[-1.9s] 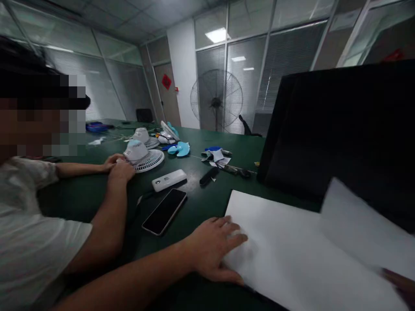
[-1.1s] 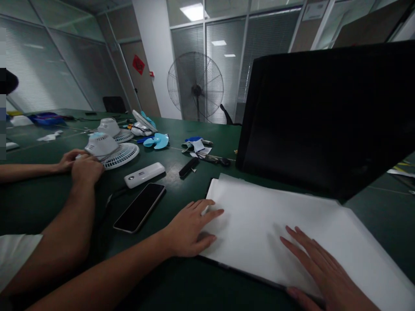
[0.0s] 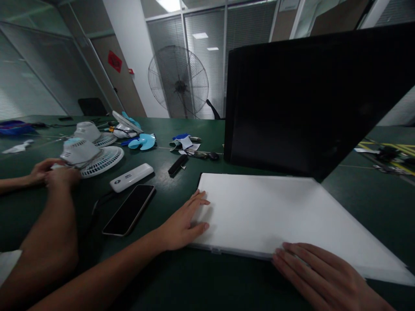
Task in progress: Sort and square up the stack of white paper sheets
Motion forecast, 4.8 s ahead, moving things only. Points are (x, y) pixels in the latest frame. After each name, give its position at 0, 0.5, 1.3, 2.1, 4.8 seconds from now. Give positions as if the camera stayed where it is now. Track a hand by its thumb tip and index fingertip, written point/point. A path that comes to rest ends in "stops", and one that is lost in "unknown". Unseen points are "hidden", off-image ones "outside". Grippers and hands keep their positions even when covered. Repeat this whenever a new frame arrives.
stack of white sheets: (279, 218) (276, 217) (263, 208) (259, 208) (370, 266)
translucent white sheet: (279, 218) (276, 217) (262, 208) (259, 208) hidden
left hand: (207, 226)/(210, 205) (213, 269)/(222, 217) (221, 249)/(231, 226) (223, 244)/(223, 211) (295, 276)/(295, 267)
right hand: (306, 286)/(277, 265) (302, 284)/(272, 262) (315, 220)/(328, 203) (300, 243)/(295, 209) unknown

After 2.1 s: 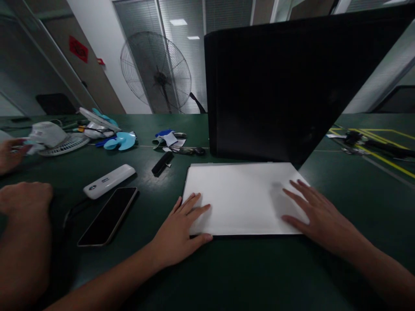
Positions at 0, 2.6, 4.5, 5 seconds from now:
stack of white sheets: (245, 198) (338, 238) hidden outside
black flat panel: hidden (307, 277) (342, 241) (280, 236)
left hand: (211, 238)/(210, 206) (277, 258)/(277, 250) (284, 272)/(302, 265) (202, 274)/(220, 253)

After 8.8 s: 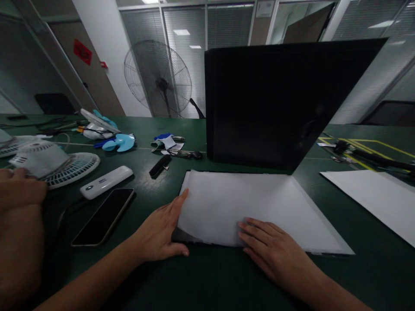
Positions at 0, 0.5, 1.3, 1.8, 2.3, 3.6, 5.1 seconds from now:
translucent white sheet: (379, 197) (379, 197) (379, 197) (379, 197) hidden (250, 208) (244, 210)
left hand: (190, 252)/(188, 192) (183, 221)/(183, 215) (190, 231)/(192, 208) (191, 230)/(192, 208) (190, 230)/(192, 208) (189, 232)/(197, 209) (189, 231)/(197, 207)
right hand: (248, 249)/(237, 236) (250, 256)/(233, 234) (256, 245)/(239, 233) unknown

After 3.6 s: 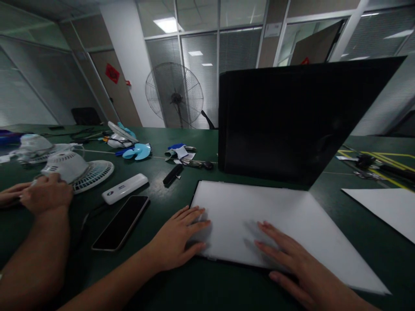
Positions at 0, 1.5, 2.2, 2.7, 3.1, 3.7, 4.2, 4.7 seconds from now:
stack of white sheets: (389, 207) hidden (272, 226) (274, 227) (274, 228) (270, 226) stops
translucent white sheet: (269, 225) (260, 226) hidden hidden hidden hidden hidden hidden
left hand: (203, 244)/(211, 220) (203, 243)/(211, 218) (204, 254)/(209, 218) (203, 271)/(210, 223) (204, 266)/(209, 228) (202, 261)/(209, 228) (202, 262)/(206, 228) (202, 267)/(207, 229)

